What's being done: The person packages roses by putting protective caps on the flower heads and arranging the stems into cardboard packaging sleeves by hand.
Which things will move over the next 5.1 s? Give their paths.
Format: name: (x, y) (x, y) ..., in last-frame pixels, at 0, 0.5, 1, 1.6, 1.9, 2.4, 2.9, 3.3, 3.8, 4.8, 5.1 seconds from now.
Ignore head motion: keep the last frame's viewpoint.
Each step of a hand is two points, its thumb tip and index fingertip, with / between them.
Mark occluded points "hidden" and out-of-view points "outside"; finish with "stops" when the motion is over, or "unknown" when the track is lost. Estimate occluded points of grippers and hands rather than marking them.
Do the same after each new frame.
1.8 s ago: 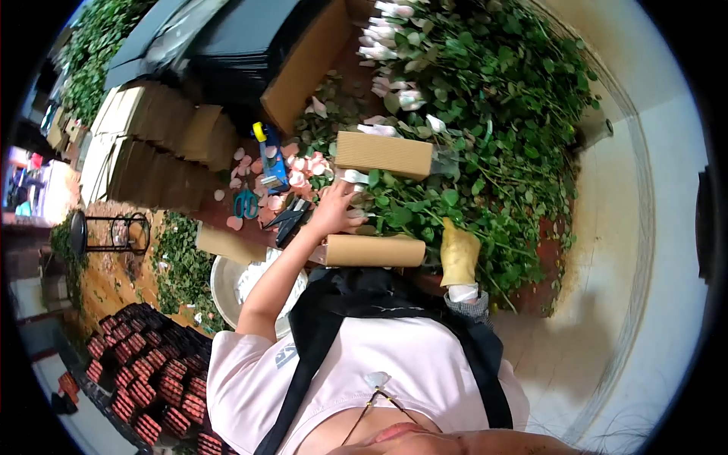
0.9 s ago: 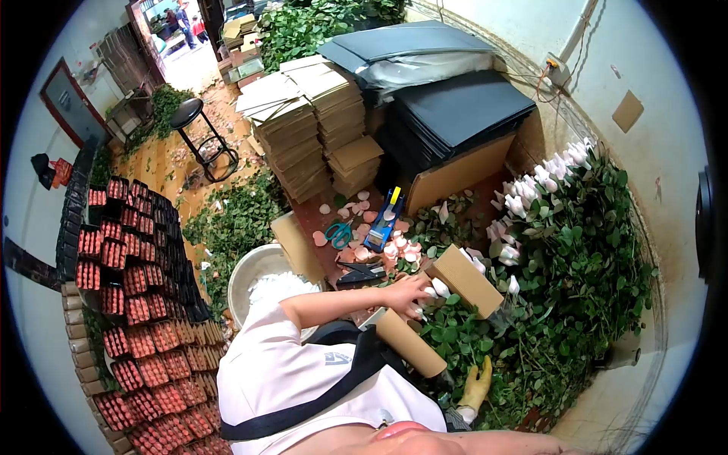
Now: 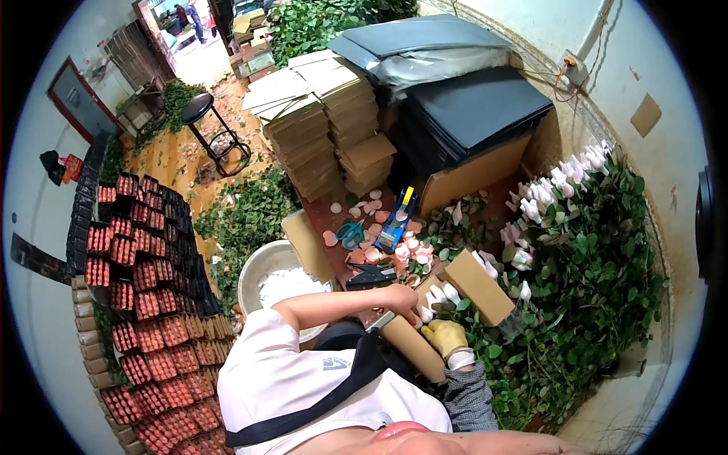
white mesh flower cap: (425, 313) (425, 313) (425, 313) (415, 297) (398, 271) hidden hidden hidden hidden hidden hidden
white mesh flower cap: hidden (435, 298) (435, 298) (435, 298) (434, 298) (433, 299) (428, 283) hidden hidden hidden hidden
left hand: (412, 327)/(408, 313) (408, 282)/(399, 280) (413, 271)/(407, 271) (404, 281)/(401, 288) (407, 275)/(403, 275) (428, 286)/(423, 287) (437, 289)/(433, 283) (437, 285)/(436, 284) (450, 297)/(443, 292) (421, 289)/(420, 288) (423, 290)/(427, 288)
right hand: (422, 329)/(431, 330) (431, 328)/(434, 316) (433, 328)/(437, 329) (432, 327)/(436, 329) (434, 309)/(438, 305) (442, 316)/(444, 317) (450, 312)/(456, 316) (453, 314)/(459, 314) (453, 310)/(456, 315) (456, 314)/(464, 303) (447, 313)/(455, 306)

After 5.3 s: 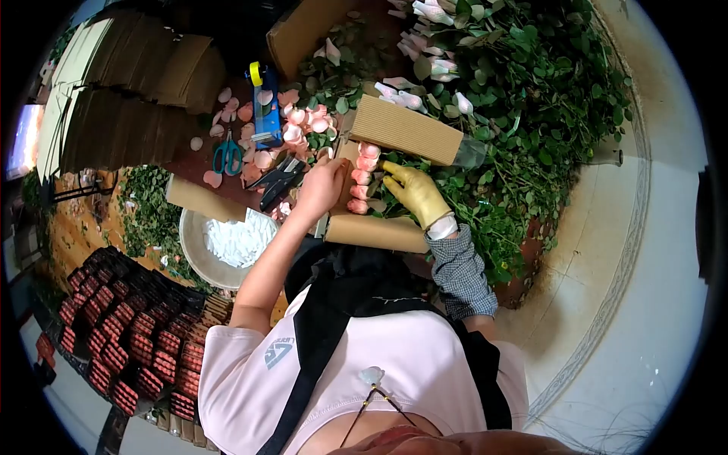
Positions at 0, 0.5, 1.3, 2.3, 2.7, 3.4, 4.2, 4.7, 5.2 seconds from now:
pink rose: (366, 164) hidden hidden (374, 190) (449, 214) (504, 329) hidden hidden hidden
leafy pink rose: hidden hidden hidden hidden hidden hidden (550, 158) (463, 207) (431, 198)
white mesh flower cap: hidden hidden hidden hidden hidden hidden (518, 105) (413, 188) hidden
left hand: (344, 169)/(348, 161) (372, 170)/(364, 156) (356, 173)/(356, 153) (381, 202)/(386, 180) (394, 207)/(401, 177) (369, 194)/(374, 176) (370, 193)/(375, 175) (394, 177)/(404, 168) (267, 210)/(243, 197)
right hand: (386, 181)/(386, 165) (415, 176)/(423, 165) (421, 196)/(422, 187) (396, 205)/(398, 200) (467, 228)/(486, 217) (511, 328)/(519, 333) (563, 177)/(567, 169) (502, 234)/(499, 220) (472, 225)/(466, 208)

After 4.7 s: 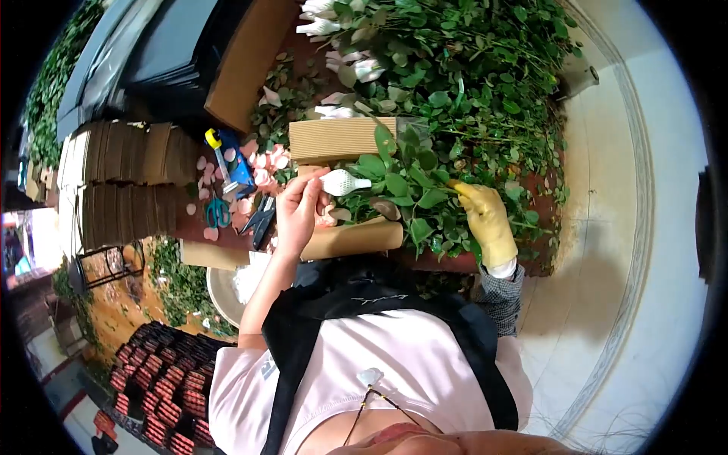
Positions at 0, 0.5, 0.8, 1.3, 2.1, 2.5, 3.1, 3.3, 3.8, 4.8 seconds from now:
pink rose: hidden (322, 206) (322, 206) (322, 206) (316, 206) (312, 220) (313, 208) (316, 208) hidden hidden
leafy pink rose: (412, 184) (390, 189) (388, 183) (382, 181) (363, 175) (363, 175) (372, 172) (386, 175) (392, 183) (392, 183)
left hand: (317, 180)/(327, 170) (253, 245)/(232, 241) (278, 228)/(272, 228) (298, 202)/(297, 197) (299, 204)/(302, 199) (337, 222)/(329, 213) (338, 209)/(329, 203) (336, 209)/(329, 205) (324, 186)/(310, 173) (323, 190)/(313, 177)
right hand: (466, 196)/(454, 182) (441, 201)/(427, 185) (422, 191)/(414, 180) (414, 205)/(413, 178) (332, 213)/(343, 207) (336, 214)/(330, 204) (341, 190)/(337, 181) (343, 186)/(344, 176) (332, 194)/(325, 181) (334, 188)/(327, 164)

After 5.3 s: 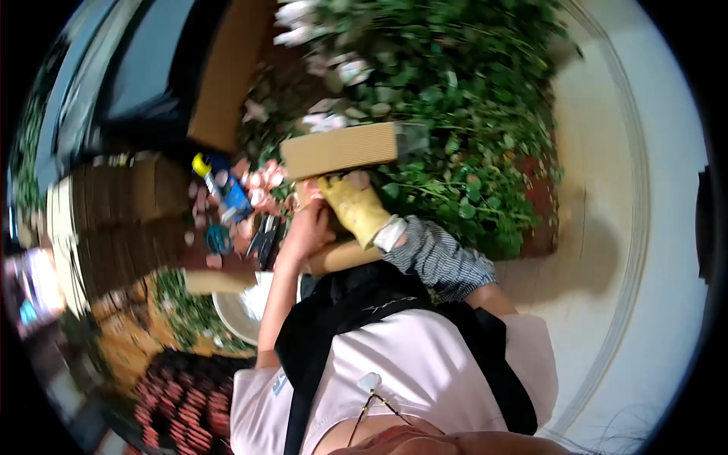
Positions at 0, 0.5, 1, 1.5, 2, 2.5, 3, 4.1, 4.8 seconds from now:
small cardboard divider: hidden hidden (147, 192) (147, 178) (146, 177) (253, 227) (324, 217) (331, 204) (330, 197)
rose with white cap: hidden hidden hidden hidden hidden hidden hidden (461, 127) (396, 228)
left hand: (324, 211)/(324, 207) (324, 203)/(323, 200) (269, 212)/(268, 200) (158, 187)/(138, 179) (159, 185)/(143, 180) (254, 239)/(244, 204) (321, 206)/(309, 209) (362, 244)/(333, 221) (346, 241)/(344, 229)
right hand: (334, 193)/(327, 180) (392, 261)/(396, 248) (339, 224)/(324, 189) (343, 217)/(322, 182) (339, 216)/(320, 183) (343, 216)/(324, 184) (341, 212)/(328, 183) (511, 139)/(513, 134) (431, 130)/(429, 121)

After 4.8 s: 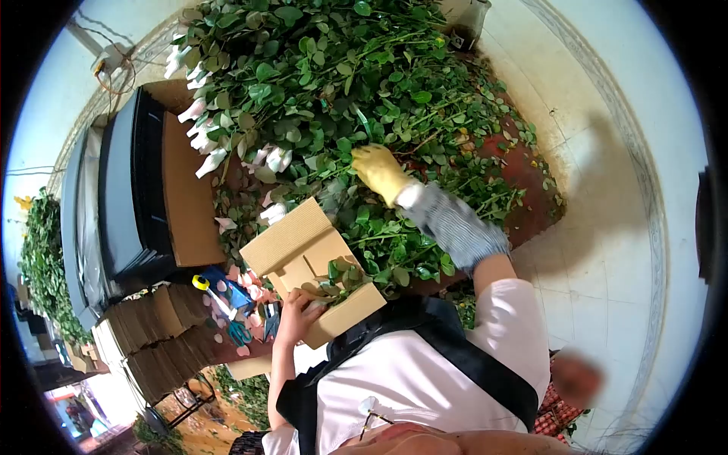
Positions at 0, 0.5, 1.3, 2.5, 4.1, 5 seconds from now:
rose with white cap: hidden hidden (320, 164) (334, 250) (351, 271) hidden
rose with white cap: hidden hidden hidden hidden (342, 188) (351, 261)
left hand: (322, 309)/(317, 299) (323, 309)/(317, 299) (321, 307)/(315, 297) (318, 307)/(312, 299) (309, 302)/(305, 288) (308, 306)/(307, 288)
right hand: (361, 177)/(356, 169) (352, 134)/(348, 131) (350, 139)/(347, 138) (369, 227)/(354, 225) (377, 181)/(369, 177) (373, 172)/(366, 166)

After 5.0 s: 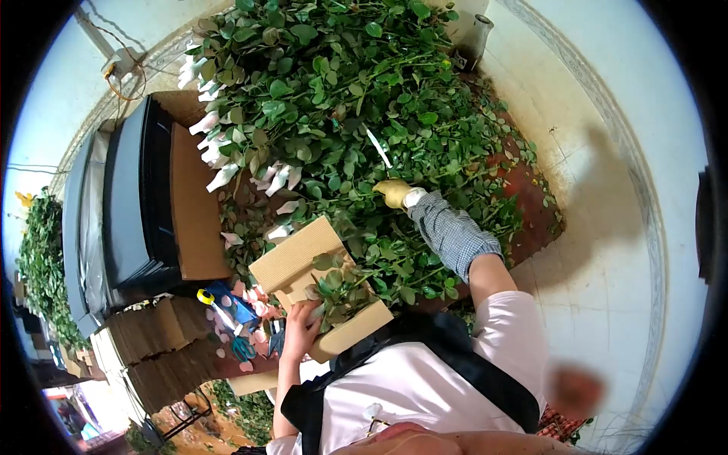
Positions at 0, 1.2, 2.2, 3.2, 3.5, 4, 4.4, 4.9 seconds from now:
rose with white cap: hidden hidden (335, 160) (362, 283) (362, 283) hidden hidden hidden
rose with white cap: hidden hidden hidden (325, 200) (332, 184) (353, 258) (369, 270) (366, 266)
left hand: (317, 322)/(316, 305) (319, 320)/(317, 305) (317, 321)/(313, 304) (318, 318)/(297, 295) (318, 319)/(302, 300) (319, 318)/(301, 296) (318, 317)/(305, 296) (312, 312)/(309, 291)
right hand: (380, 192)/(373, 185) (377, 185)/(368, 168) (369, 148)/(360, 143) (381, 230)/(368, 212) (346, 177)/(338, 171) (390, 232)/(383, 232) (397, 261)/(393, 259) (397, 261)/(387, 259)

